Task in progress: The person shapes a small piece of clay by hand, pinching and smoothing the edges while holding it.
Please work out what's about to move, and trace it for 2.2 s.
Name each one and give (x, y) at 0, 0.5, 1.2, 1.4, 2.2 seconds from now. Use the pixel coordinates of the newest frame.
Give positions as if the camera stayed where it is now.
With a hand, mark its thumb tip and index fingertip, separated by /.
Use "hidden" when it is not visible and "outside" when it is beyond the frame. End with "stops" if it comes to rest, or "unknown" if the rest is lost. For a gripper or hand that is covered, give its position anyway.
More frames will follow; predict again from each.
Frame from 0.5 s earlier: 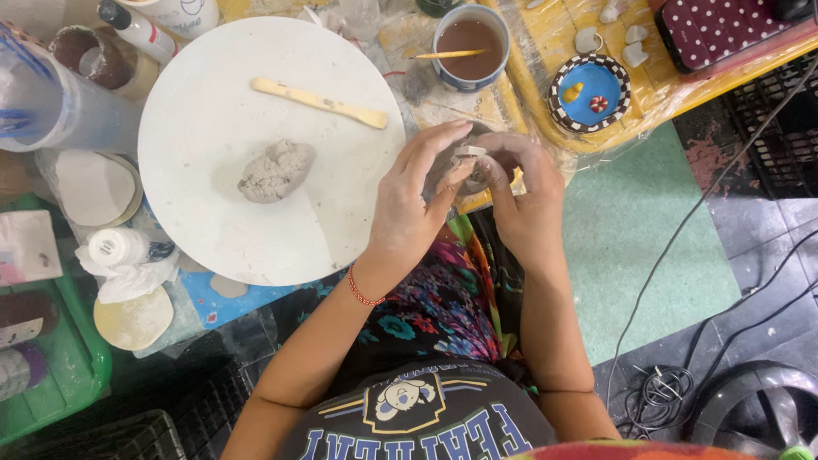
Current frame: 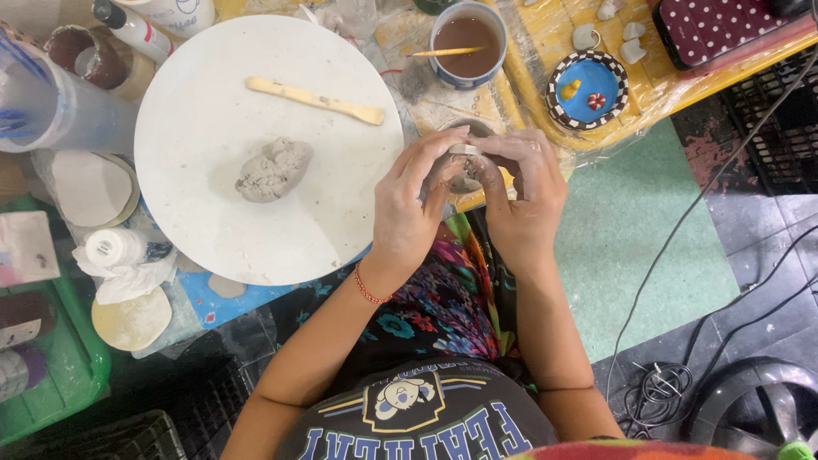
small gray clay piece: (464, 149) (460, 145) (482, 142) (481, 141) (468, 158)
left hand: (450, 174)/(458, 133) (452, 162)/(453, 127) (460, 168)/(466, 125) (454, 166)/(463, 116) (444, 184)/(457, 143)
right hand: (478, 159)/(482, 141) (477, 153)/(482, 140) (494, 149)/(497, 138) (488, 151)/(495, 138) (469, 167)/(469, 141)

